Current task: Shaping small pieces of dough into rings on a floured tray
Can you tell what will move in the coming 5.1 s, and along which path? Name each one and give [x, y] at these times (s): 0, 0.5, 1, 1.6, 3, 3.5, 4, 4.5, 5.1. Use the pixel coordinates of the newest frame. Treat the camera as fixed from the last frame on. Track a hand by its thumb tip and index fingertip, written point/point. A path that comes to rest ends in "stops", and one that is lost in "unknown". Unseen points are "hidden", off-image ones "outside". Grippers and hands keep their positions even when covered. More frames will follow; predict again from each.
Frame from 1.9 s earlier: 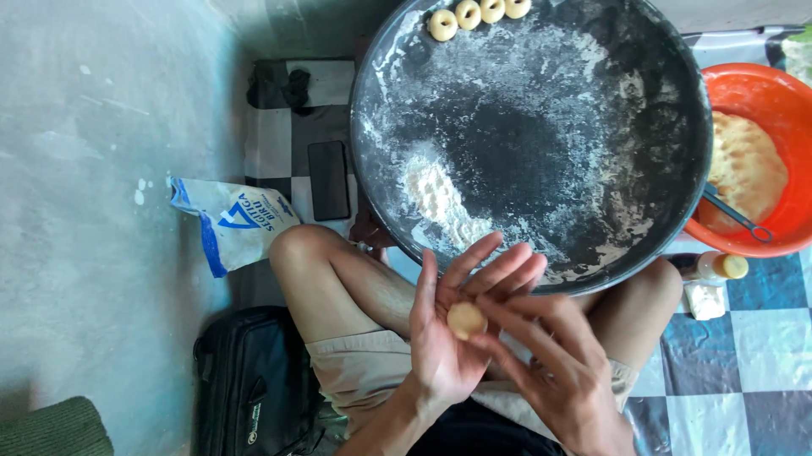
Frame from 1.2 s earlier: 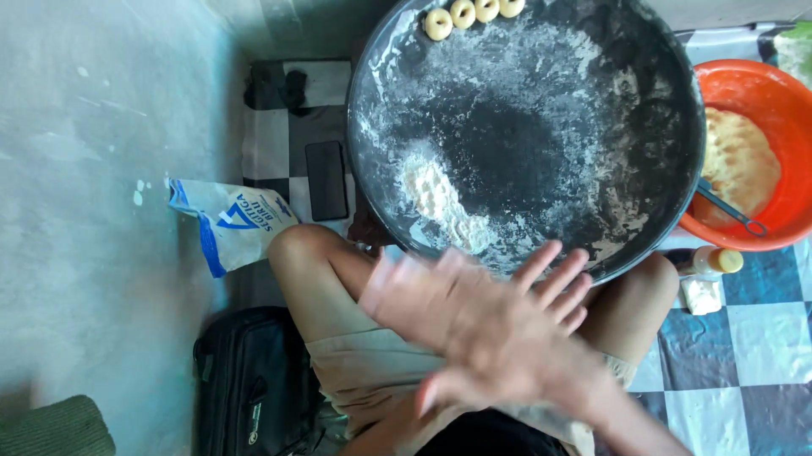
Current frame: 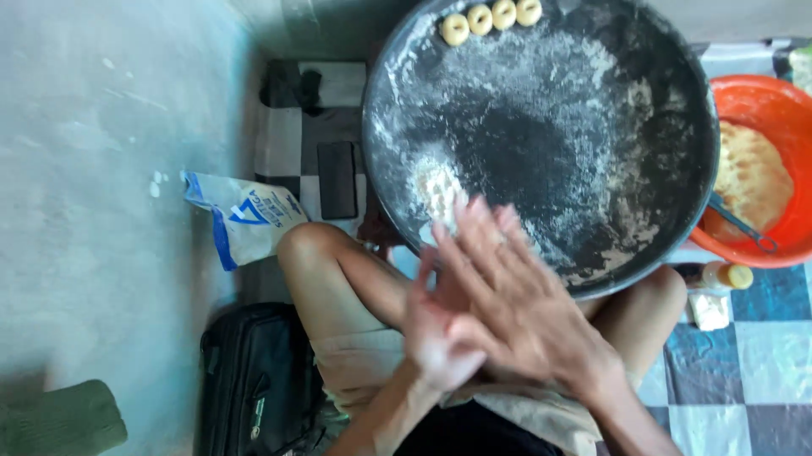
small dough piece: hidden hidden [481, 305] [472, 323] [452, 293] [398, 250] [441, 244] [459, 267] [456, 295]
left hand: [430, 243]/[478, 202] [441, 266]/[480, 207] [433, 250]/[475, 206] [437, 250]/[498, 218] [423, 237]/[462, 216] [357, 214]/[392, 182] [410, 205]/[453, 187] [431, 221]/[487, 211] [425, 237]/[494, 235]
right hand: [441, 348]/[425, 252] [473, 380]/[418, 291] [495, 341]/[488, 296] [492, 350]/[486, 311] [489, 252]/[450, 205] [457, 220]/[450, 214] [480, 253]/[455, 237] [471, 296]/[473, 284] [480, 313]/[463, 300]

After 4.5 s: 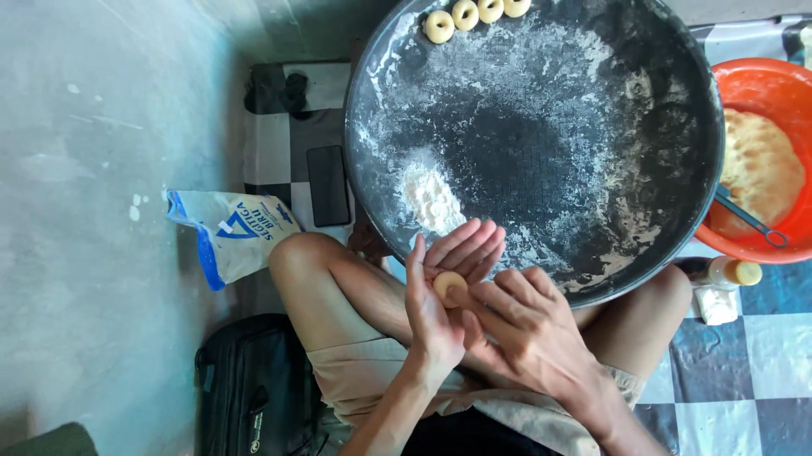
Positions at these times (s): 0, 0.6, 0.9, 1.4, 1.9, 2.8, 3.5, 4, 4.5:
small dough piece: [449, 288] [445, 321] [454, 305] [442, 291] [450, 307] [447, 321] [446, 301] [447, 322] [378, 331]
left hand: [419, 237]/[477, 225] [411, 258]/[484, 255] [423, 251]/[482, 240] [424, 238]/[480, 241] [429, 246]/[487, 254] [434, 259]/[483, 275] [399, 269]/[444, 256] [402, 272]/[469, 262] [338, 289]/[382, 277]
right hand: [461, 323]/[464, 307] [469, 344]/[452, 326] [459, 332]/[472, 319] [452, 319]/[446, 298] [450, 334]/[451, 312] [446, 349]/[450, 336] [456, 326]/[462, 295] [461, 324]/[454, 303] [419, 313]/[421, 294]

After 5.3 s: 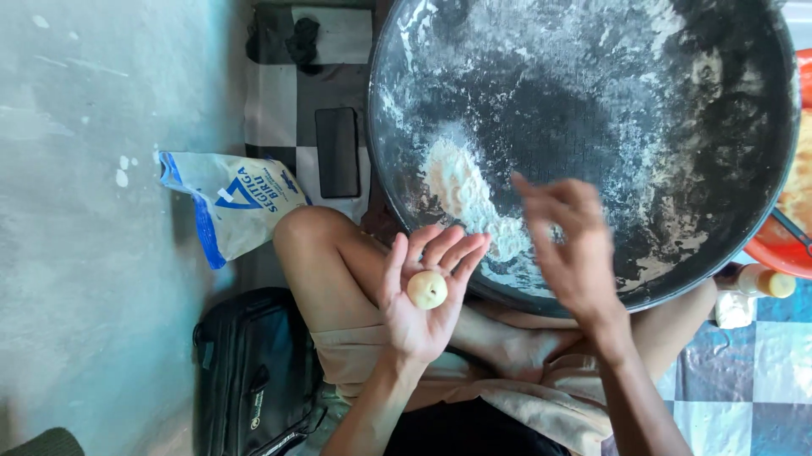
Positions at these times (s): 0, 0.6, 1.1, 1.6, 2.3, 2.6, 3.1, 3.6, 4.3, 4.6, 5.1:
small dough piece: [426, 290] [480, 316] [477, 320] [473, 305] [475, 297] [475, 309] [475, 318] [482, 332] [481, 302] [478, 303] [481, 341]
left hand: [401, 242]/[433, 224] [450, 255]/[502, 253] [467, 259]/[516, 283] [473, 250]/[509, 283] [460, 244]/[497, 264] [476, 252]/[502, 290] [436, 263]/[492, 245] [461, 267]/[524, 267] [465, 252]/[511, 279] [464, 238]/[527, 237] [478, 258]/[562, 281]
right hand: [528, 207]/[509, 202] [523, 350]/[498, 320] [485, 354]/[492, 335] [475, 328]/[478, 314] [460, 345]/[480, 299] [460, 350]/[473, 309] [483, 359]/[496, 305] [526, 343]/[519, 303] [471, 359]/[486, 303] [558, 343]/[514, 294] [581, 385]/[496, 302]

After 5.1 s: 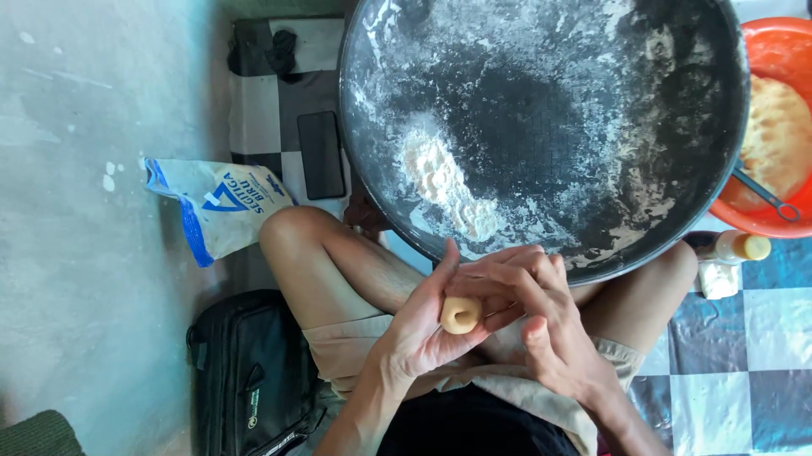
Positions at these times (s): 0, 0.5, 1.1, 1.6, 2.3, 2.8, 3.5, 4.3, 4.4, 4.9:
small dough piece: [461, 314] [451, 308] [452, 307] [408, 301] [424, 293] [445, 313] [427, 293] [413, 242] [418, 245] [417, 261]
left hand: [452, 236]/[534, 251] [432, 240]/[497, 216] [456, 263]/[460, 222] [388, 254]/[408, 227] [404, 244]/[442, 235] [444, 255]/[477, 269] [382, 256]/[425, 234] [380, 210]/[411, 203] [388, 211]/[427, 197] [391, 221]/[419, 212]
right hand: [539, 329]/[468, 271] [534, 357]/[503, 292] [528, 401]/[492, 318] [559, 300]/[530, 267] [490, 344]/[457, 300] [452, 360]/[449, 315] [439, 338]/[441, 286] [479, 210]/[472, 198] [470, 209]/[461, 195] [546, 217]/[517, 191]

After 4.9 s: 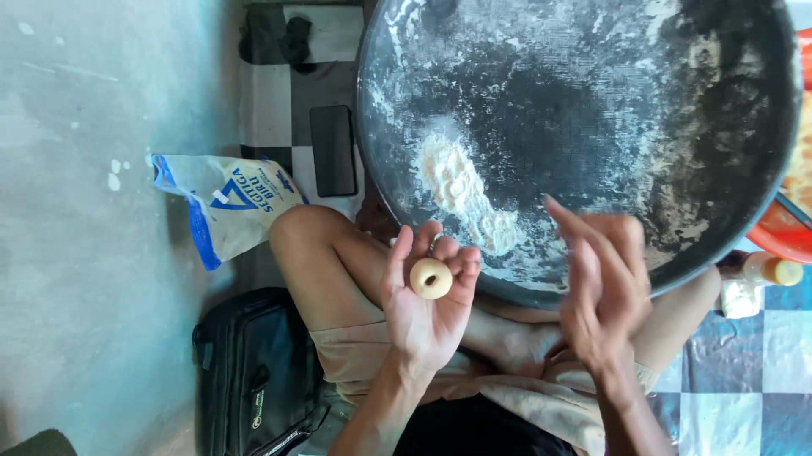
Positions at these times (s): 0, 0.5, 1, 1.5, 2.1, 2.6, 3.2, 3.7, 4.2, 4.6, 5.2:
small dough piece: [430, 279] [450, 322] [455, 324] [461, 320] [475, 334] [466, 317] [467, 324] [461, 314] [469, 318] [472, 331] [454, 322]
left hand: [404, 234]/[435, 228] [432, 272]/[478, 293] [448, 271]/[470, 319] [457, 273]/[503, 292] [466, 265]/[528, 262] [446, 256]/[508, 244] [455, 268]/[495, 298] [450, 265]/[479, 281] [446, 261]/[506, 245] [463, 278]/[503, 314] [449, 267]/[481, 296]
right hand: [574, 246]/[543, 214] [464, 382]/[462, 330] [459, 369]/[459, 322] [460, 359]/[462, 324] [564, 383]/[489, 309] [565, 371]/[520, 315] [476, 364]/[471, 322] [468, 349]/[474, 319] [487, 333]/[480, 300] [472, 378]/[483, 334] [474, 369]/[474, 323]

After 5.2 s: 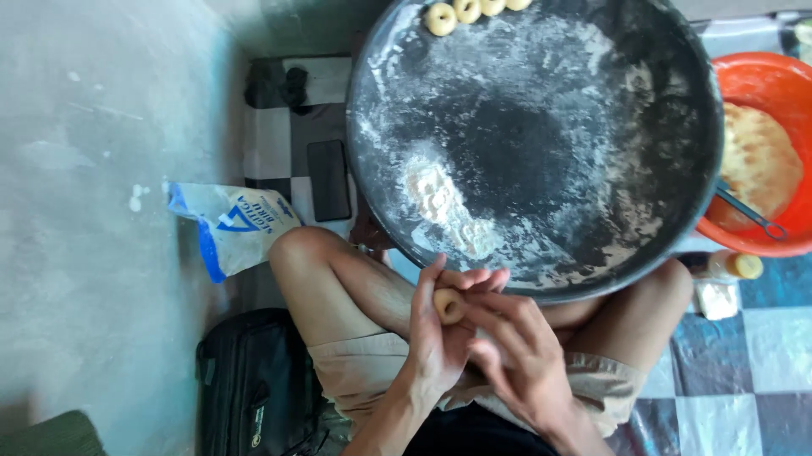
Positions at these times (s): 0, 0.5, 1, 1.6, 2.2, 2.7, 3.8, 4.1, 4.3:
small dough piece: [447, 305] [481, 244] outside outside stops
dark blue spatula: [736, 203] [736, 203] [736, 203] [736, 203] [736, 203] [736, 203] [724, 170] outside [799, 192]
left hand: [441, 258]/[470, 280] [439, 264]/[451, 211] [413, 259]/[434, 252] [412, 257]/[434, 253] [452, 288]/[451, 275] [450, 288]/[448, 273] [420, 292]/[427, 268] [579, 363]/[574, 352] [761, 345]/[771, 336]
right hand: [465, 343]/[463, 303] [480, 262]/[487, 226] [557, 7]/outside outside [559, 247]/[551, 228] [528, 263]/[530, 261] [732, 206]/[752, 183] outside outside

